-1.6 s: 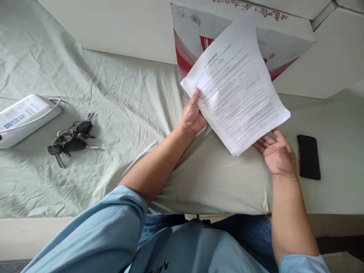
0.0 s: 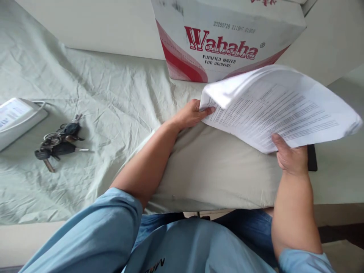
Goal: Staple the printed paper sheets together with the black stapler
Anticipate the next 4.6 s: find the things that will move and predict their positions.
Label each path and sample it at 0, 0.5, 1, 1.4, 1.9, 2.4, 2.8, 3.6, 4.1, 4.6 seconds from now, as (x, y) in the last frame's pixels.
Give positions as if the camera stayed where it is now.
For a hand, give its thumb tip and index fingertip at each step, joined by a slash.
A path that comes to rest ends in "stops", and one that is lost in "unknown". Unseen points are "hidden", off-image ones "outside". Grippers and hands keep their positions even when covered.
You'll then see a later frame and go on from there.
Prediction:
stack of printed paper sheets: (279, 108) (268, 121) (279, 136) (278, 137) (272, 134) (288, 146) (275, 115) (245, 107) (233, 110) (244, 131)
left hand: (217, 107)/(211, 113) (222, 113)/(212, 115) (212, 116)/(217, 110) (209, 112)/(219, 103) (207, 117)/(231, 105) (216, 113)/(226, 96) (229, 104)/(221, 115) (210, 84)/(212, 95) (214, 93)/(215, 96) (223, 111)/(222, 110)
right hand: (268, 135)/(280, 122) (270, 150)/(276, 138) (277, 163)/(288, 154) (275, 160)/(284, 154) (266, 158)/(272, 155) (268, 178)/(277, 169) (257, 156)/(268, 143) (269, 136)/(266, 141) (255, 141)/(261, 147) (272, 140)/(273, 140)

